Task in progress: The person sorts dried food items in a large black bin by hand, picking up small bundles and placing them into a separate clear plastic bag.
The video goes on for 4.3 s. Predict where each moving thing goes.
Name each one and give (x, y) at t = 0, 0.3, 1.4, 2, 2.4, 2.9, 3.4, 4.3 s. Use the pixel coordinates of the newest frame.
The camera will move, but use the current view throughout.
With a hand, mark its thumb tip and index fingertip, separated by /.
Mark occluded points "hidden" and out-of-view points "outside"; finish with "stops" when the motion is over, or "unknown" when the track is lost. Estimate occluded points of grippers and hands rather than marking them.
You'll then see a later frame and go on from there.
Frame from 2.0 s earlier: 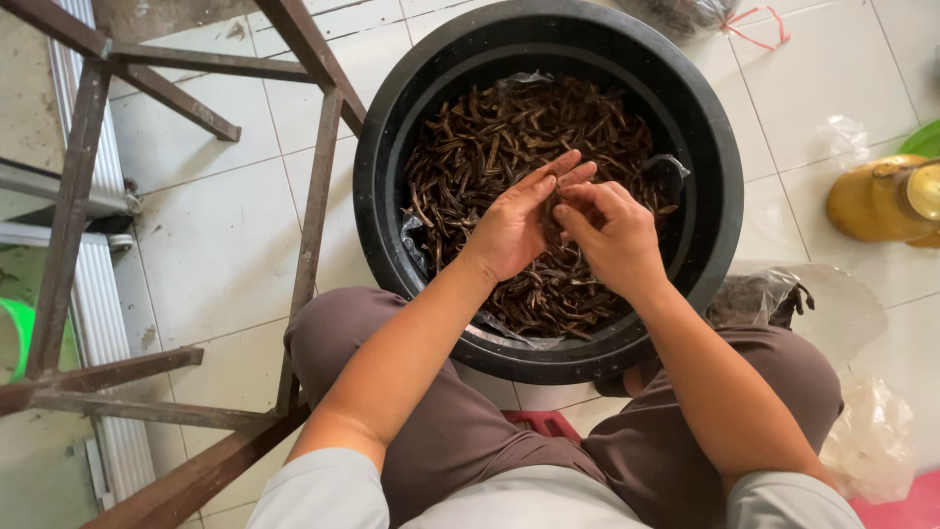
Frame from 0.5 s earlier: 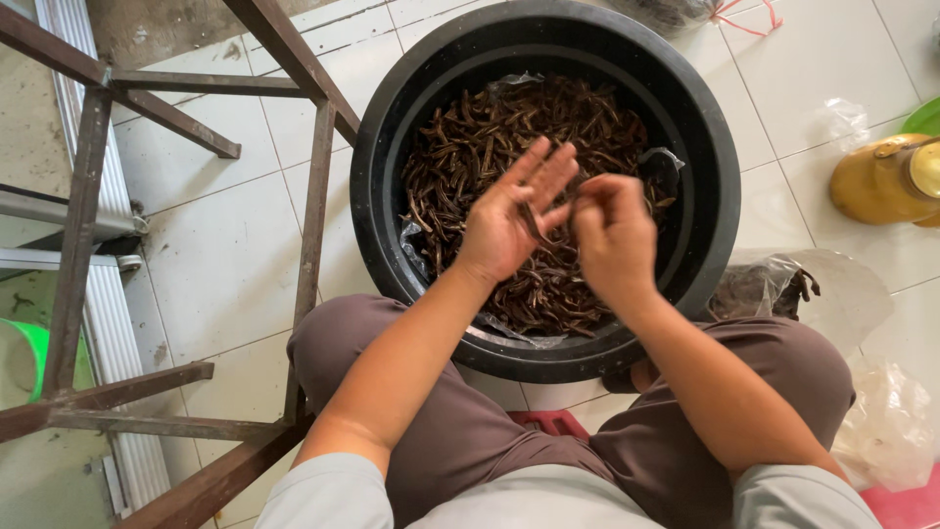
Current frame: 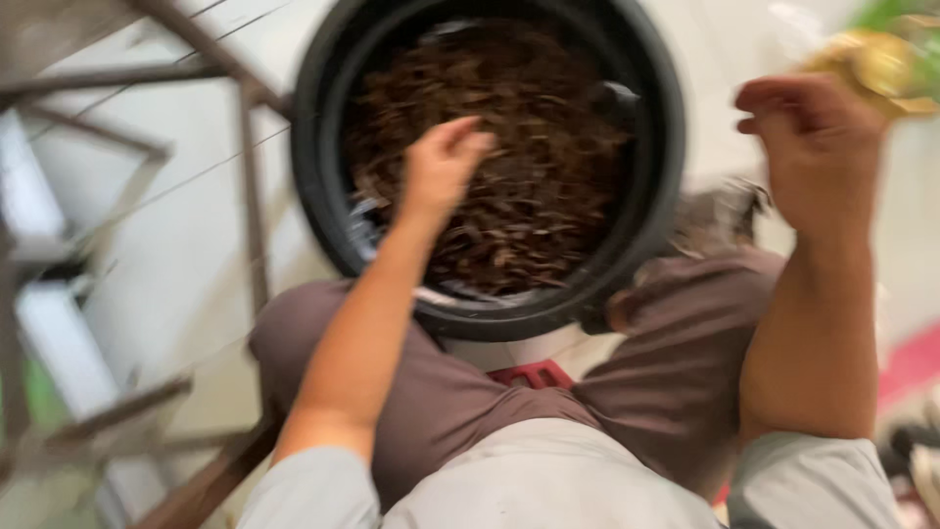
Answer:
bunch of dried brown strips: hidden hidden hidden hidden hidden (784, 248) (914, 215) (579, 154)
left hand: (485, 143)/(475, 123) (438, 140)/(441, 135) (424, 135)/(431, 140) (415, 125)/(424, 132) (419, 125)/(426, 127) (413, 117)/(424, 121) (455, 132)/(462, 125) (525, 168)/(528, 165)
right hand: (757, 114)/(747, 105) (769, 241)/(759, 230) (697, 222)/(738, 201) (712, 231)/(731, 214) (713, 249)/(706, 235) (768, 258)/(784, 234) outside/(935, 180) (578, 177)/(575, 148)

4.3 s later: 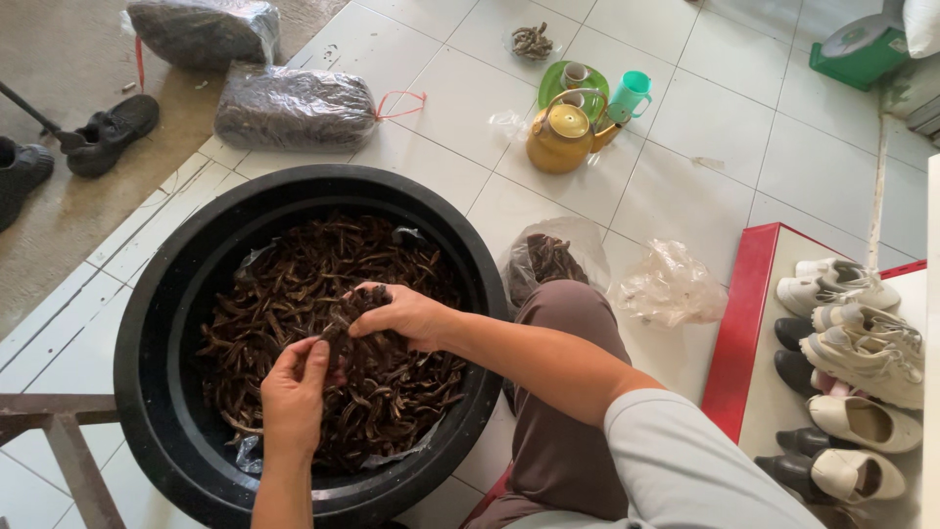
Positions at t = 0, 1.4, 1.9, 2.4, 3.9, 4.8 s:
bunch of dried brown strips: (352, 312) (359, 315) (322, 341) (360, 327) (355, 333) (323, 345)
left hand: (320, 346)/(325, 340) (343, 356)/(331, 339) (321, 352)/(295, 328) (301, 344)/(269, 332) (298, 349)/(285, 334) (316, 348)/(309, 327)
right hand: (356, 330)/(344, 311) (350, 312)/(352, 288) (332, 357)/(325, 341) (358, 307)/(343, 317) (346, 315)/(328, 314) (327, 351)/(323, 331)

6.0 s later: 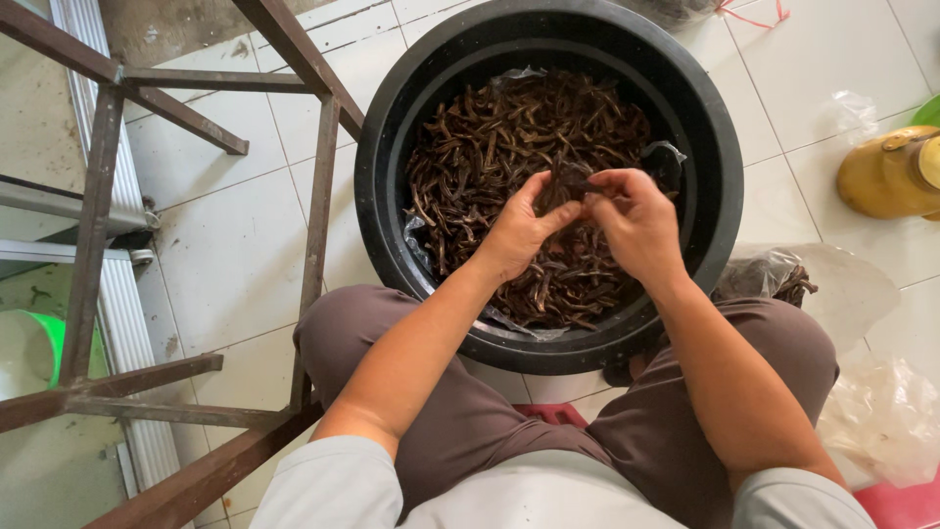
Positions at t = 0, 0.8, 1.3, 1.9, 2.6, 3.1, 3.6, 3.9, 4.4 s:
bunch of dried brown strips: (568, 191) (560, 210) (554, 201) (561, 198) (567, 196) (562, 223) (561, 203) stops
left hand: (574, 201)/(572, 177) (544, 189)/(554, 181) (544, 189)/(557, 180) (540, 187)/(569, 171) (566, 195)/(582, 178) (561, 190)/(578, 191) (542, 182)/(556, 169) (538, 182)/(555, 167) (537, 182)/(563, 163)
right hand: (597, 195)/(599, 178) (632, 180)/(628, 164) (606, 181)/(605, 171) (595, 188)/(597, 179) (592, 191)/(589, 178) (573, 191)/(576, 181) (594, 189)/(599, 160) (607, 171)/(611, 159) (565, 215)/(557, 204)

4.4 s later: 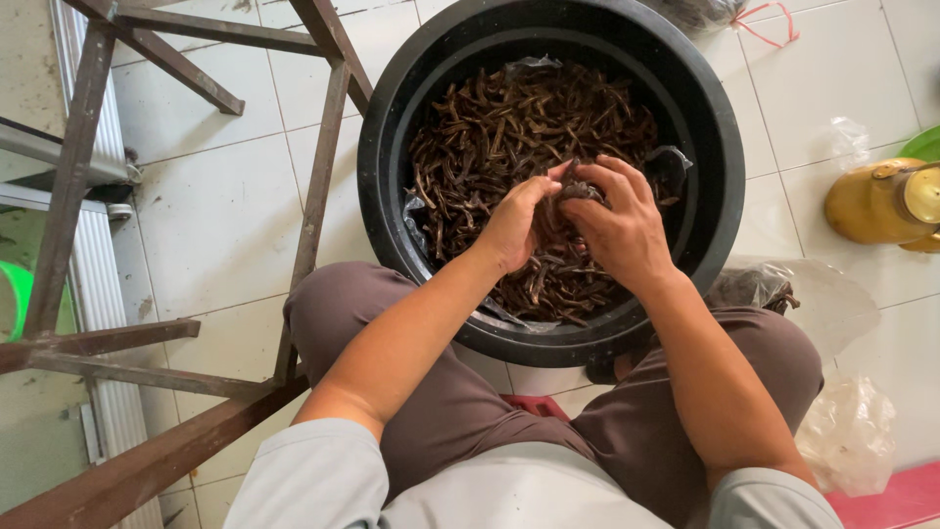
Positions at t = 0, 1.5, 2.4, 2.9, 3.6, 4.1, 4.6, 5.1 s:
bunch of dried brown strips: (567, 206) (533, 184) (529, 184) (523, 195) (548, 192) (515, 172) (518, 165) (523, 172)
left hand: (548, 179)/(575, 162) (508, 161)/(533, 136) (510, 167)/(529, 143) (507, 169)/(527, 145) (550, 183)/(556, 156) (511, 137)/(512, 127) (531, 141)/(524, 117) (522, 135)/(523, 117)
right hand: (576, 214)/(570, 202) (805, 197)/(719, 229) outside/(865, 132) outside/(913, 171) (594, 194)/(595, 167) (646, 161)/(646, 148) (548, 175)/(559, 155) (636, 134)/(648, 141)

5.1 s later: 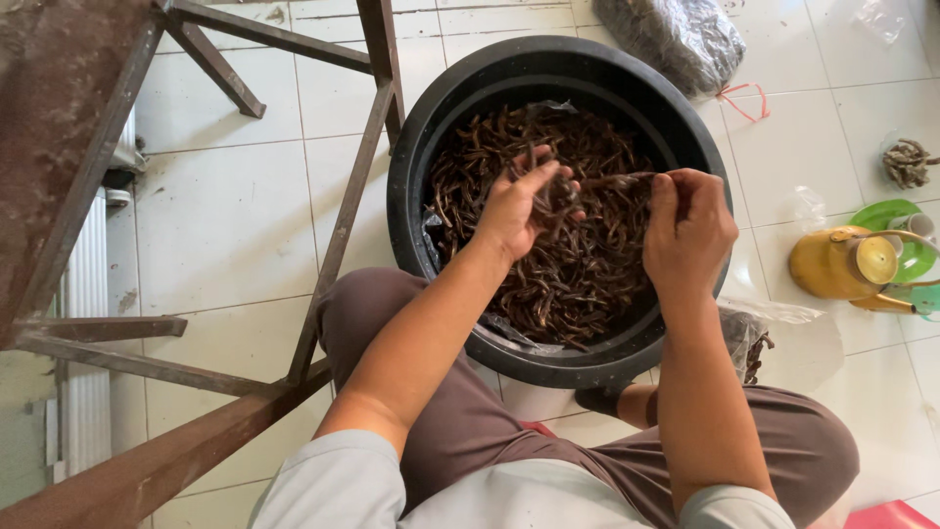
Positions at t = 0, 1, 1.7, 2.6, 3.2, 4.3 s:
left hand: (551, 166)/(551, 151) (562, 184)/(579, 152) (558, 176)/(567, 165) (570, 182)/(568, 161) (575, 210)/(572, 169) (569, 184)/(569, 169)
right hand: (663, 176)/(672, 183) (607, 195)/(618, 175) (670, 177)/(661, 149) (613, 187)/(618, 177) (598, 200)/(601, 185) (628, 188)/(635, 174)

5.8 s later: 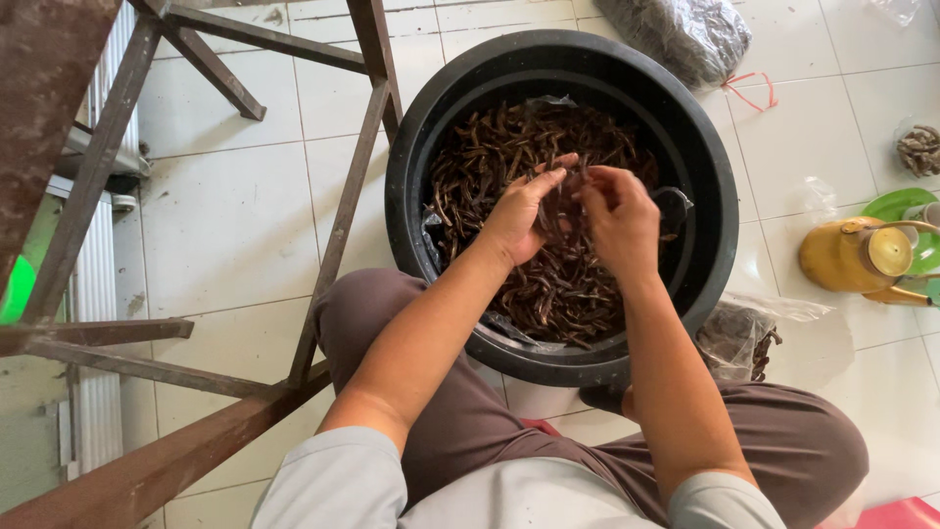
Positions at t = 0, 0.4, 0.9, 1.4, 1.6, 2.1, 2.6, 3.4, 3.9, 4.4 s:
bunch of dried brown strips: (562, 203) (559, 203) (563, 186) (561, 198) (555, 203) (553, 198) (566, 193) (585, 206) hidden hidden
left hand: (555, 168)/(575, 156) (556, 168)/(575, 156) (583, 201)/(580, 165) (557, 167)/(577, 158) (549, 165)/(580, 154) (555, 160)/(575, 146) (589, 201)/(590, 192) (590, 215)/(588, 206) (543, 210)/(518, 210) (524, 239)/(510, 223)
right hand: (591, 187)/(596, 171) (579, 206)/(588, 188) (594, 198)/(594, 191) (590, 200)/(600, 179) (563, 214)/(574, 183) (556, 206)/(562, 184) (582, 207)/(588, 194) (613, 188)/(607, 187) (689, 230)/(693, 219) (741, 321)/(763, 328)

